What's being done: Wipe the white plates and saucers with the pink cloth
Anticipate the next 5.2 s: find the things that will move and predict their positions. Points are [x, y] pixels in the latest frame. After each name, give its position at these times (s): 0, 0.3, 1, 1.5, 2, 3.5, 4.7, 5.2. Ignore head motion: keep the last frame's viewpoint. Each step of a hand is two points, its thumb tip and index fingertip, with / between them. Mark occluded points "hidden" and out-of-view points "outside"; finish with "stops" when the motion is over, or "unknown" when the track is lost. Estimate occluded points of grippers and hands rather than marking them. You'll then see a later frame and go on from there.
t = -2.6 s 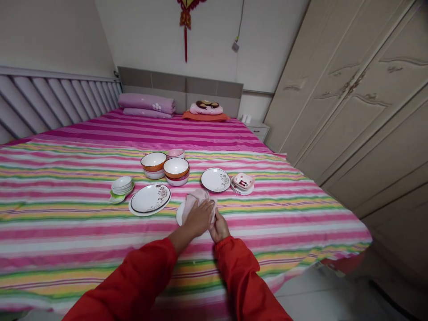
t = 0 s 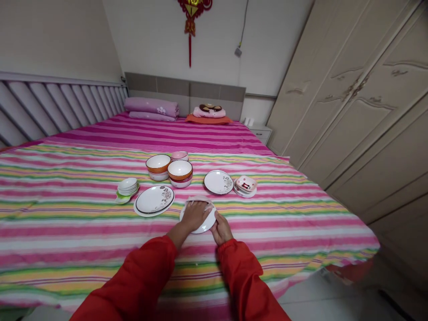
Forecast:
pale pink cloth: [199, 202] [184, 207] [202, 203] [181, 220] [168, 218] [196, 223] [187, 209] [183, 237]
white floral plate with dark rim: [199, 217] [199, 218] [197, 216] [198, 216] [178, 223] [192, 222] stops
left hand: [209, 208]/[208, 204] [192, 216]/[194, 211] [210, 208]/[211, 204] [188, 226]/[192, 220] [173, 207]/[174, 205] [207, 240]/[208, 240] [198, 219]/[199, 218] [193, 250]/[193, 253]
right hand: [214, 210]/[211, 209] [214, 210]/[211, 209] [213, 210]/[211, 210] [213, 210]/[210, 211] [180, 232]/[173, 224] [213, 211]/[209, 221] stops

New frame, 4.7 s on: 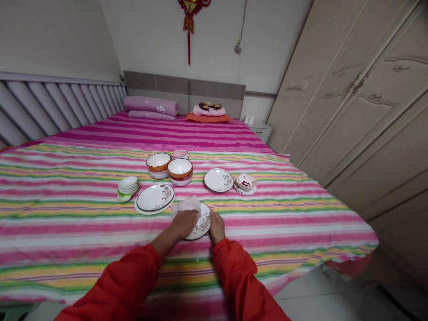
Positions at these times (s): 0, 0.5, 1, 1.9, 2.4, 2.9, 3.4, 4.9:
pale pink cloth: [187, 207] [183, 234] [185, 211] [167, 215] stops
white floral plate with dark rim: [194, 220] [192, 222] [193, 220] [211, 194] [218, 182] [217, 182] [219, 177] [219, 178]
white floral plate with dark rim: [155, 197] [155, 197] [155, 197] [155, 197] [155, 197] [155, 197] [155, 197] [181, 201]
left hand: [199, 216]/[199, 216] [194, 247]/[194, 251] [198, 223]/[196, 220] [169, 224]/[172, 225] [169, 225]/[172, 224] [169, 225]/[172, 225] [169, 225]/[173, 224] [170, 225]/[174, 220]
right hand: [211, 208]/[208, 219] [211, 210]/[207, 219] [210, 210]/[207, 219] [224, 194]/[224, 201] [226, 186]/[226, 191] [224, 184]/[225, 189] [222, 183]/[225, 187] [192, 200]/[195, 205]

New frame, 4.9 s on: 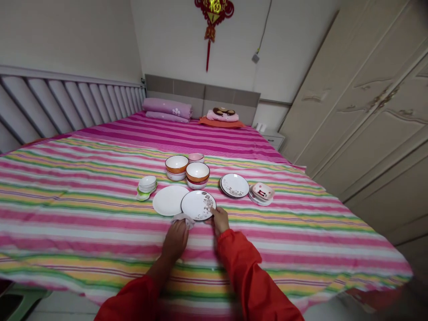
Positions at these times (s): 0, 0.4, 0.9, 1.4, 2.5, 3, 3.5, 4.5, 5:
pale pink cloth: [183, 219] [185, 219] [209, 218] [200, 204] [189, 203] [187, 204] [186, 204] [195, 207] [207, 223]
white floral plate with dark rim: [198, 205] [209, 213] stops
left hand: [186, 228]/[189, 224] [183, 222]/[187, 216] [218, 227]/[218, 230] [209, 214]/[210, 211] [205, 205]/[198, 196] unknown
right hand: [208, 205]/[211, 210] [221, 214]/[220, 218] [222, 214]/[219, 218] [222, 213]/[219, 217] [223, 215]/[217, 214] [222, 216]/[217, 212] [222, 215]/[217, 214] [223, 213]/[218, 218] [224, 214]/[219, 219]

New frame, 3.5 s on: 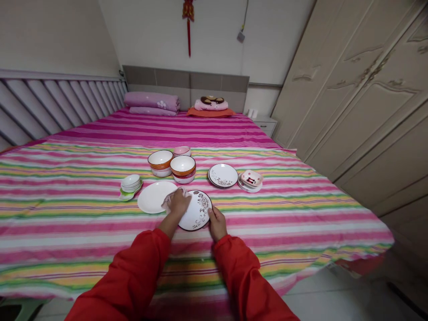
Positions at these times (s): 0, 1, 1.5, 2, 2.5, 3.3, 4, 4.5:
pale pink cloth: [173, 200] [182, 202] [194, 217] [185, 199] [186, 218] [181, 200] [197, 208] [183, 199]
left hand: [188, 197]/[184, 192] [197, 210]/[195, 206] [205, 230]/[206, 229] [199, 208]/[197, 205] [199, 232]/[200, 230] [193, 209]/[193, 205] [209, 220]/[210, 217] [197, 208]/[195, 204]

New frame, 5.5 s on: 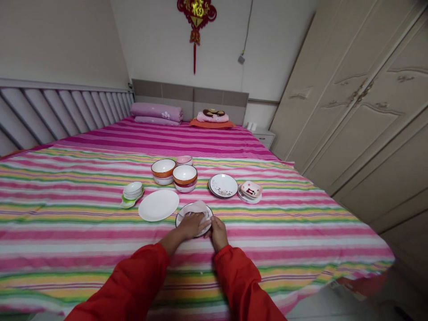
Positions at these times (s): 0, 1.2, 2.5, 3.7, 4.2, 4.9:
pale pink cloth: [197, 210] [198, 213] [182, 203] [198, 201] [182, 212] [207, 219]
white floral plate with dark rim: [194, 219] [194, 219] [196, 216] [203, 216] stops
left hand: [209, 222]/[206, 217] [212, 238]/[207, 218] [190, 209]/[188, 215] [209, 203]/[208, 202] [194, 219]/[193, 218] [219, 236]/[221, 229]
right hand: [211, 215]/[207, 222] [211, 216]/[208, 222] [208, 222]/[205, 217] [215, 217]/[214, 216] [215, 217]/[215, 218] [220, 213]/[216, 215]

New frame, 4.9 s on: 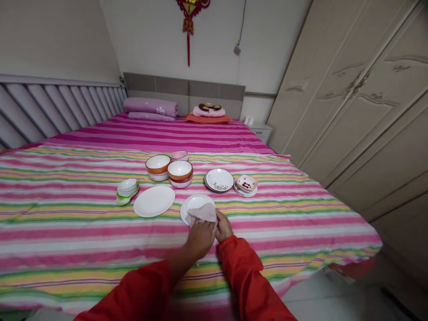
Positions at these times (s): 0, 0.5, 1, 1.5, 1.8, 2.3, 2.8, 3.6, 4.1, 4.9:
pale pink cloth: [203, 213] [196, 197] [179, 207] [196, 204] [185, 203] [185, 217] [191, 200] [192, 222] [203, 204] [182, 202]
left hand: [215, 229]/[217, 223] [210, 202]/[210, 203] [190, 217]/[190, 216] [206, 214]/[206, 213] [196, 211]/[195, 211] [197, 231]/[198, 231] [204, 208]/[203, 208] [201, 239]/[203, 237] [214, 214]/[215, 214] [191, 206]/[191, 208]

